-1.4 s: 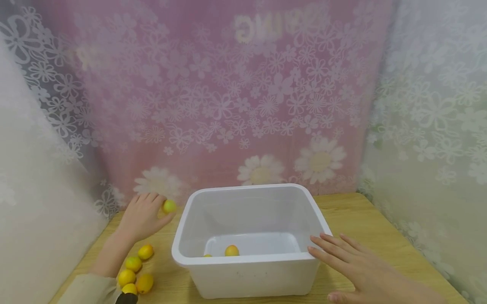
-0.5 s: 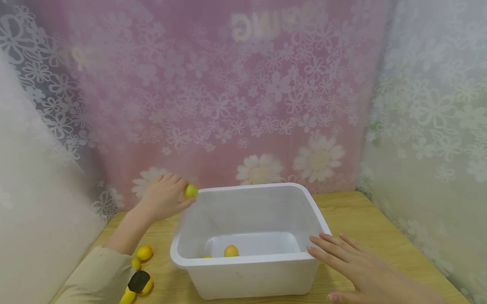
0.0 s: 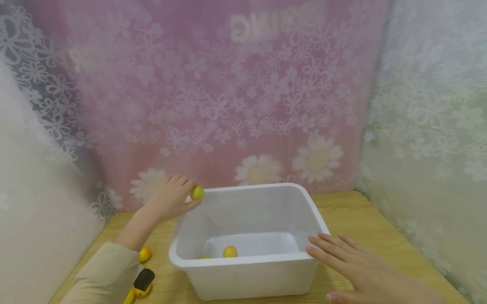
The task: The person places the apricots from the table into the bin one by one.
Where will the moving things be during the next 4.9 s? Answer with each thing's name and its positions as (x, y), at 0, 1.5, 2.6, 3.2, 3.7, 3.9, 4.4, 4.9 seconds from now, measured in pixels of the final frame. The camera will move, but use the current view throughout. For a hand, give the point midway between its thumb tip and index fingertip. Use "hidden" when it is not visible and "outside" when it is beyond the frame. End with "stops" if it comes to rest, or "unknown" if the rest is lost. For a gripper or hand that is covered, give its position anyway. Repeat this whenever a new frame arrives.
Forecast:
yellow-green apricot: (197, 193) (229, 237) stops
yellow apricot: (143, 290) (143, 290) (143, 290) (146, 284) (150, 269) (151, 259) (154, 234) (166, 211)
left hand: (203, 195) (164, 233) (155, 279) (155, 286) (159, 267) (160, 260) (162, 233) (174, 211)

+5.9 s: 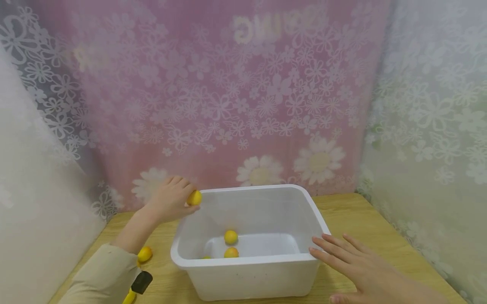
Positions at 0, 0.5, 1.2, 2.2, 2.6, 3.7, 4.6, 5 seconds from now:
yellow apricot: (195, 198) (206, 247) stops
orange apricot: (145, 254) (145, 254) (145, 254) (145, 254) (145, 254) (149, 257) (149, 233) (152, 225)
left hand: (202, 201) (203, 197) (172, 211) (153, 243) (151, 248) (157, 257) (156, 234) (159, 226)

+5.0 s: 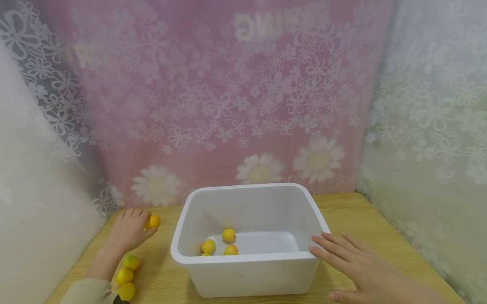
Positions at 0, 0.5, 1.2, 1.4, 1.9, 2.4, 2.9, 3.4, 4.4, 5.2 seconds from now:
orange apricot: (153, 222) (159, 214) (177, 198) (186, 199) (200, 199) (207, 247) stops
left hand: (159, 223) (166, 214) (184, 200) (193, 201) (205, 200) (192, 201) (165, 215) (145, 239) (142, 259) (147, 260)

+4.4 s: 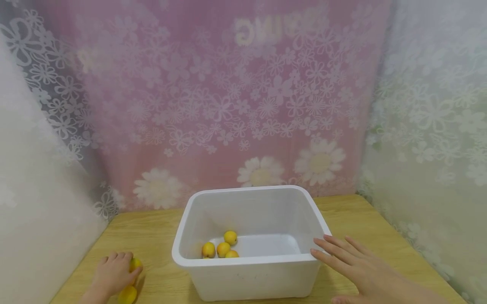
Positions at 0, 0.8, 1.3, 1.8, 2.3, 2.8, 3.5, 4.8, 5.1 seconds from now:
green-tinged apricot: (135, 266) (140, 265) (141, 264) (142, 251) (148, 237) (155, 222) (177, 200) (218, 236) (218, 236)
left hand: (144, 262) (148, 264) (150, 264) (150, 252) (156, 236) (162, 222) (183, 202) (208, 200) (193, 204)

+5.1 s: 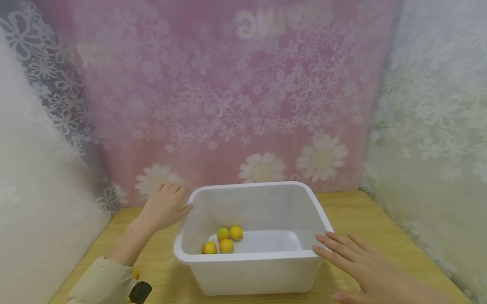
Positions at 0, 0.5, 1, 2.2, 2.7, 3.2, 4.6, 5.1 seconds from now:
yellow apricot: (130, 290) (130, 290) (130, 290) (131, 290) (133, 291) (140, 277) (166, 217) (172, 204)
left hand: (195, 200) (166, 212) (155, 232) (140, 292) (143, 294) (152, 278) (172, 218) (177, 205)

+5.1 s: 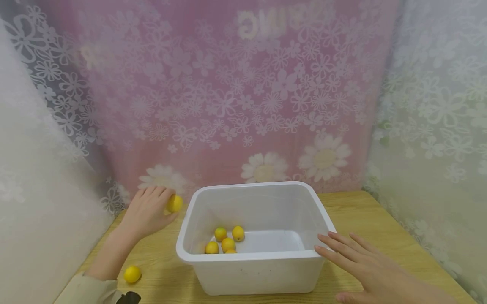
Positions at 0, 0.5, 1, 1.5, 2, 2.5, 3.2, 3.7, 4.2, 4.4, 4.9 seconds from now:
yellow apricot: (174, 203) (185, 196) (196, 192) (292, 232) stops
yellow apricot: (132, 274) (132, 274) (132, 274) (132, 274) (132, 274) (132, 274) (132, 274) (134, 273) (136, 272) (137, 266) (141, 250)
left hand: (180, 204) (193, 197) (203, 194) (209, 192) (187, 202) (162, 229) (145, 262) (142, 274) (144, 273) (145, 267) (150, 252)

